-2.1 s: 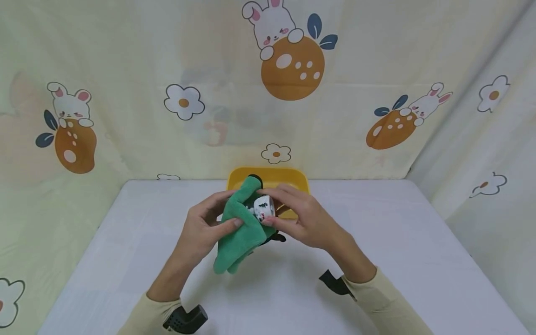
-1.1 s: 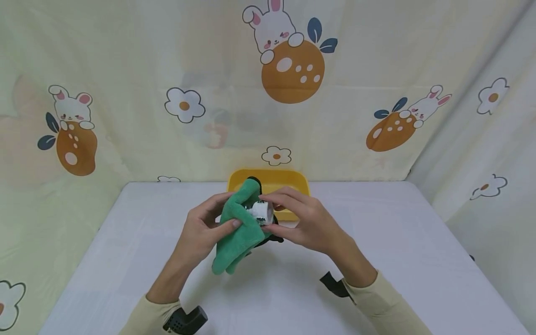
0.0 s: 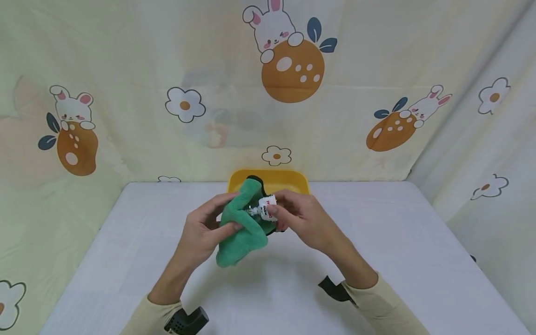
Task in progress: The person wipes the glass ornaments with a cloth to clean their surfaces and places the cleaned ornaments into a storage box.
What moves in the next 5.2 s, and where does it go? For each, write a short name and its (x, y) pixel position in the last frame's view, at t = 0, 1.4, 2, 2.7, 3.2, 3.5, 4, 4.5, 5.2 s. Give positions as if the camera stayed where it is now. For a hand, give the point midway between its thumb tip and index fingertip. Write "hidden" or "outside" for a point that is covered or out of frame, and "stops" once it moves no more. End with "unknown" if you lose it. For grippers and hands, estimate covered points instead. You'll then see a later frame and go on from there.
right hand: (276, 207) (277, 212) (273, 207) (273, 211) (278, 219) (280, 217) (275, 216) (273, 212) (274, 207)

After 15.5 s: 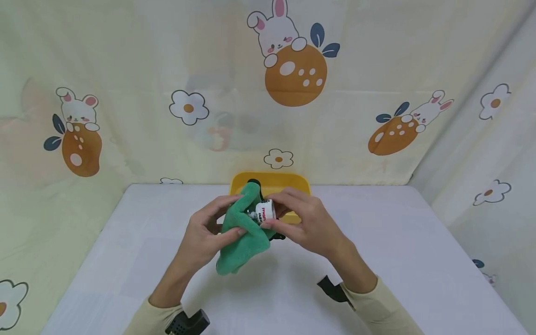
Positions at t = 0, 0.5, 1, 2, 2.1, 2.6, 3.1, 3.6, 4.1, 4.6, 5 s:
right hand: (273, 215) (272, 219) (272, 224) (277, 211) (278, 210) (273, 210) (273, 215) (275, 214) (278, 207) stops

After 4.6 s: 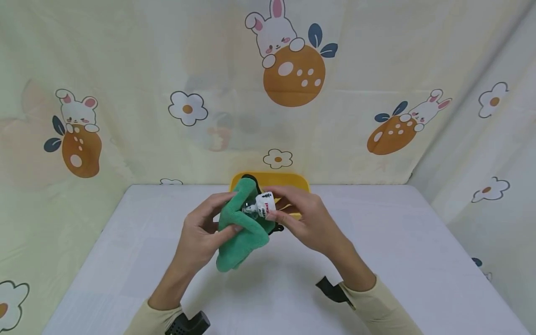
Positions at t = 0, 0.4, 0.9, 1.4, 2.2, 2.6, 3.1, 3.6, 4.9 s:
right hand: (276, 204) (275, 207) (274, 210) (276, 208) (265, 208) (271, 209) (274, 207) (274, 213) (267, 211)

